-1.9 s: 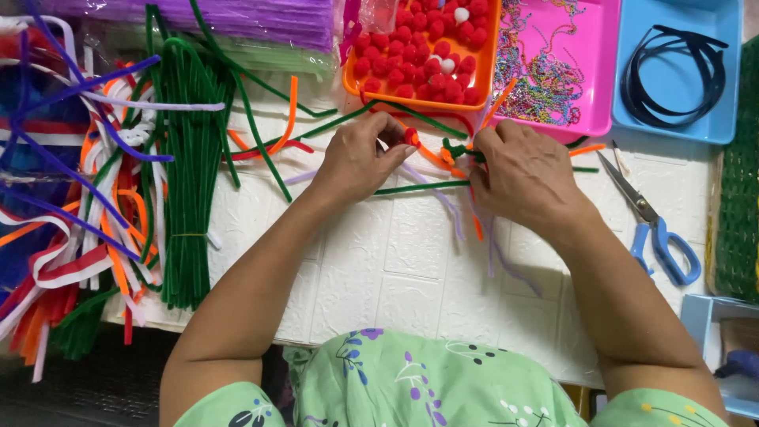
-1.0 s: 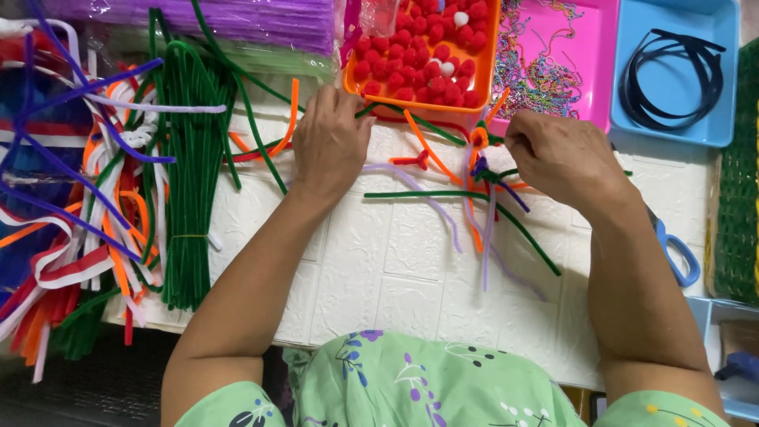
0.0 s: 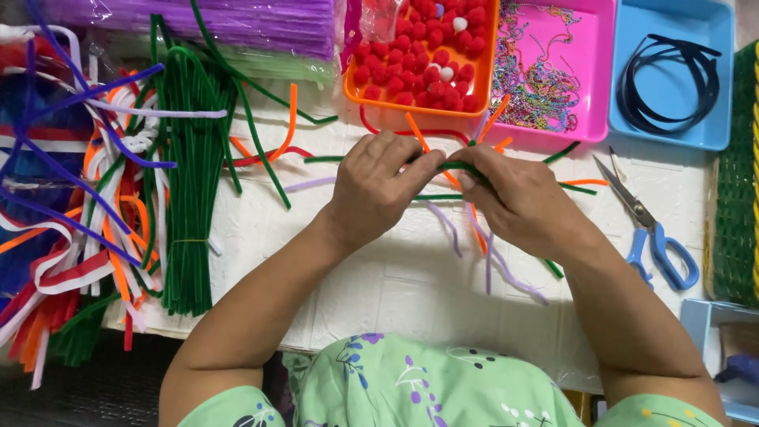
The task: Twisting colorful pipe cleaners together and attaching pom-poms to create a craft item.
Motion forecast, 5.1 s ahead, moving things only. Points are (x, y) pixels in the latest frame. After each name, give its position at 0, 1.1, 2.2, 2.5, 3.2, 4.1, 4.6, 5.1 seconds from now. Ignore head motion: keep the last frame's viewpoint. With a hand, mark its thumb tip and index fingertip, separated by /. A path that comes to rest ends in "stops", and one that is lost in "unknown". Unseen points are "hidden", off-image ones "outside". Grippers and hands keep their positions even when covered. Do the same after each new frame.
green pipe cleaner: (451, 197) (451, 197) (451, 197) (451, 197) (470, 195) (474, 197) (518, 119) (487, 98)
long green pipe cleaner: (454, 165) (469, 145) (496, 116) (630, 154) (567, 156) (495, 153) (565, 177) (565, 177)
small red and orange pipe cleaner twist: hidden (421, 159) (419, 142) (420, 144) (421, 147) (421, 147) (421, 147) hidden
left hand: (432, 152)/(437, 153) (417, 170)/(405, 147) (414, 152)/(408, 144) (435, 149)/(427, 151) (429, 185)/(424, 188) (399, 169)/(393, 162) (425, 119)/(420, 117) (467, 112)/(463, 115)
right hand: (463, 179)/(452, 166) (492, 154)/(488, 151) (519, 132)/(512, 133) (737, 60)/(695, 59) (570, 52)/(559, 54) (510, 169)/(529, 171) (627, 62)/(603, 65) (505, 90)/(489, 110)

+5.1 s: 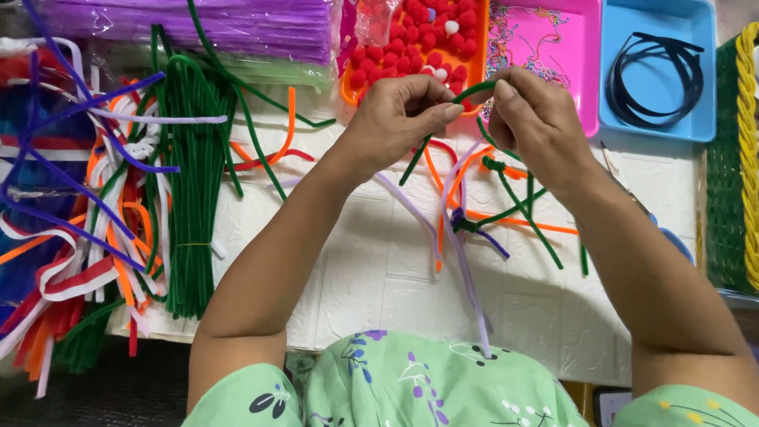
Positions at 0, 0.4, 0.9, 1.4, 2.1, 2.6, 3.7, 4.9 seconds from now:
blue-handled scissors: (643, 210) (643, 210) (643, 210) (643, 210) (643, 210) (660, 201) (601, 161) (550, 109)
green pipe cleaner: (477, 89) (486, 60) (473, 73) (478, 85) (468, 62) (480, 67) (475, 79) (500, 113)
left hand: (459, 110)/(456, 113) (467, 101)/(486, 125) (466, 110)/(462, 145) (476, 118)/(465, 145) (463, 107)/(448, 150) (475, 114)/(465, 155) (467, 117)/(457, 149) (472, 140)/(460, 152)
right hand: (495, 88)/(481, 107) (526, 50)/(487, 49) (504, 61)/(473, 61) (513, 53)/(492, 65) (613, 191)/(626, 194) (638, 251)/(665, 245) (635, 244)/(568, 244) (605, 158)/(507, 187)

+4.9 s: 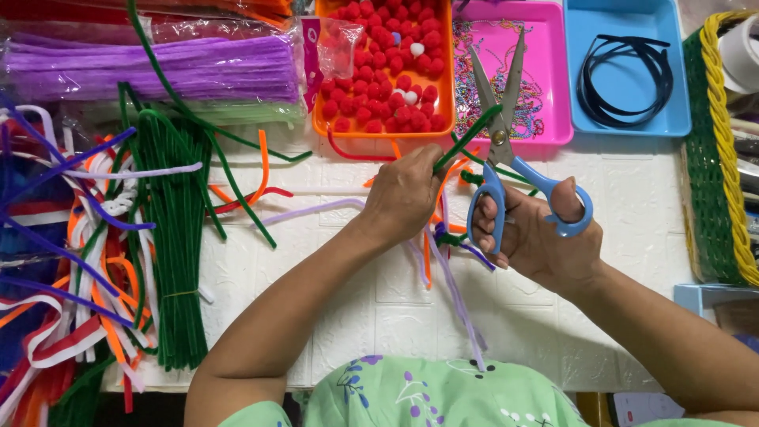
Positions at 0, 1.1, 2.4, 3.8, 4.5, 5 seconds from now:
blue-handled scissors: (500, 149) (598, 195) (622, 198) (615, 200) stops
green pipe cleaner: (471, 133) (464, 136) (440, 129) (455, 137) (455, 193) (444, 195)
left hand: (444, 164)/(435, 176) (444, 162)/(432, 173) (435, 163)/(438, 186) (453, 175)/(465, 194) (455, 182)/(465, 195) (443, 179)/(466, 181)
right hand: (574, 177)/(484, 209) (621, 254)/(592, 234) (629, 244)/(654, 228) (468, 173)/(464, 146) (460, 178)/(446, 173) (455, 180)/(442, 171)

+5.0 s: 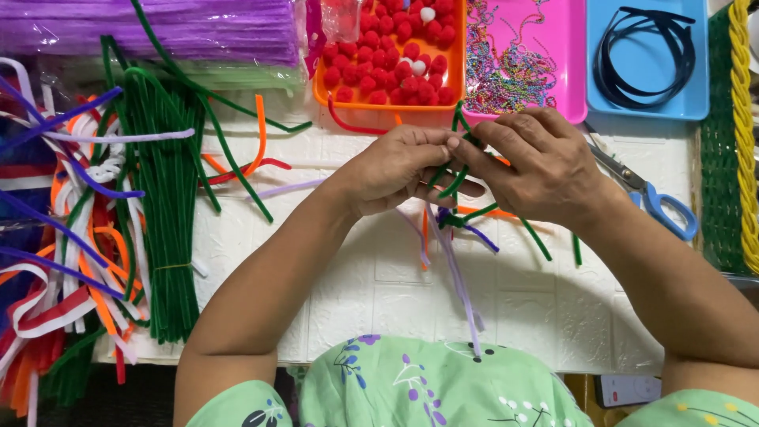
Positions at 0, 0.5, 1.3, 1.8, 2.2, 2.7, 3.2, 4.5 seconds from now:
blue-handled scissors: (634, 181) (634, 181) (634, 181) (634, 181) (634, 181) (634, 181) (639, 185) (509, 206)
green pipe cleaner: (458, 170) (461, 155) (469, 153) (481, 151) (479, 148) (458, 133) (455, 132) (453, 121)
left hand: (456, 153)/(481, 156) (466, 173)/(478, 157) (468, 187)/(483, 161) (479, 167)/(494, 173) (481, 169)/(494, 181) (467, 151)/(482, 170) (463, 149)/(479, 167) (455, 136)/(466, 149)
right hand: (473, 153)/(458, 144) (479, 145)/(462, 142) (480, 148)/(482, 137) (495, 134)/(491, 136) (495, 134)/(493, 133) (629, 196)/(649, 188) (639, 236)/(674, 218) (572, 256)/(511, 257)

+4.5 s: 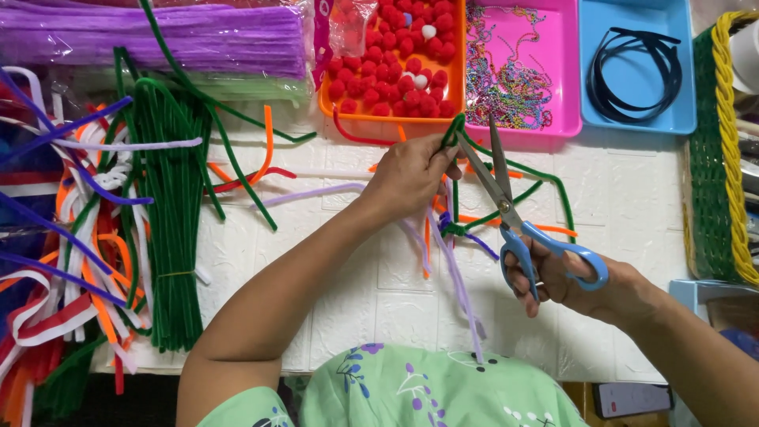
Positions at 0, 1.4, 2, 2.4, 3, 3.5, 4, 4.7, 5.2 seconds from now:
blue-handled scissors: (509, 213) (499, 182) (524, 200) (618, 147) (608, 114) (616, 118) (614, 122) (618, 122) (609, 149)
green pipe cleaner: (452, 134) (477, 156) (472, 160) (464, 151) (464, 154) (463, 152) (466, 149) (485, 146) (488, 151)
left hand: (454, 148)/(464, 161) (456, 174)/(463, 181) (456, 177)/(463, 177) (451, 161)/(460, 177) (447, 164)/(465, 173) (450, 163)/(464, 174) (454, 159)/(470, 158) (461, 140)/(462, 145) (461, 145)/(463, 149)
right hand: (568, 263)/(508, 265) (552, 220)/(491, 235) (559, 253)/(505, 244) (602, 193)/(631, 202) (592, 155)/(596, 113) (604, 158)/(609, 125) (597, 153)/(617, 140) (594, 151)/(614, 146) (594, 196)/(612, 169)

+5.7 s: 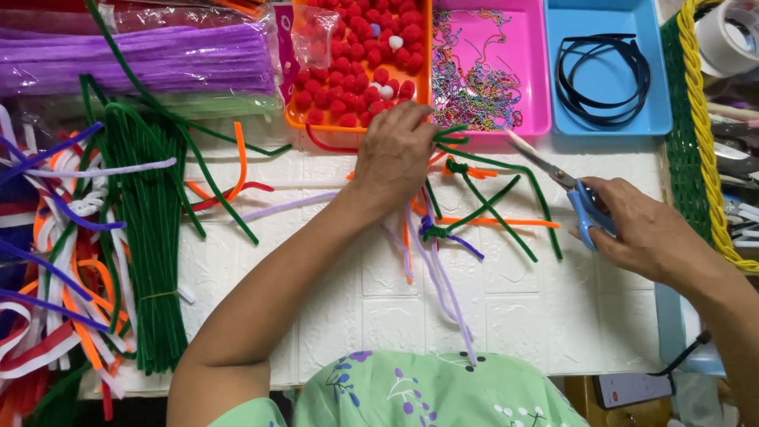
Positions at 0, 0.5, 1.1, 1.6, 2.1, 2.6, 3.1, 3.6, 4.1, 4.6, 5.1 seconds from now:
blue-handled scissors: (567, 181) (553, 186) (558, 195) stops
green pipe cleaner: (448, 136) (419, 140) (449, 136) (463, 125) (439, 115) (429, 119) (432, 118) (431, 116) stops
left hand: (426, 139)/(433, 131) (425, 157)/(444, 160) (454, 157)/(474, 165) (443, 139)/(460, 151) (434, 125)/(440, 100) (449, 133)/(440, 118) (444, 134)/(436, 105) (426, 119)/(425, 106) (439, 121)/(426, 88) (430, 113)/(424, 96) (426, 114)/(432, 126)
right hand: (584, 229)/(580, 187) (583, 226)/(589, 202) (499, 161)/(501, 143) (465, 115)/(463, 118) (447, 108)/(446, 100) (445, 111)/(441, 106) (445, 112)/(441, 101) (442, 116)/(439, 105) (440, 118)/(436, 108) (444, 120)/(433, 98) (446, 115)/(441, 108)

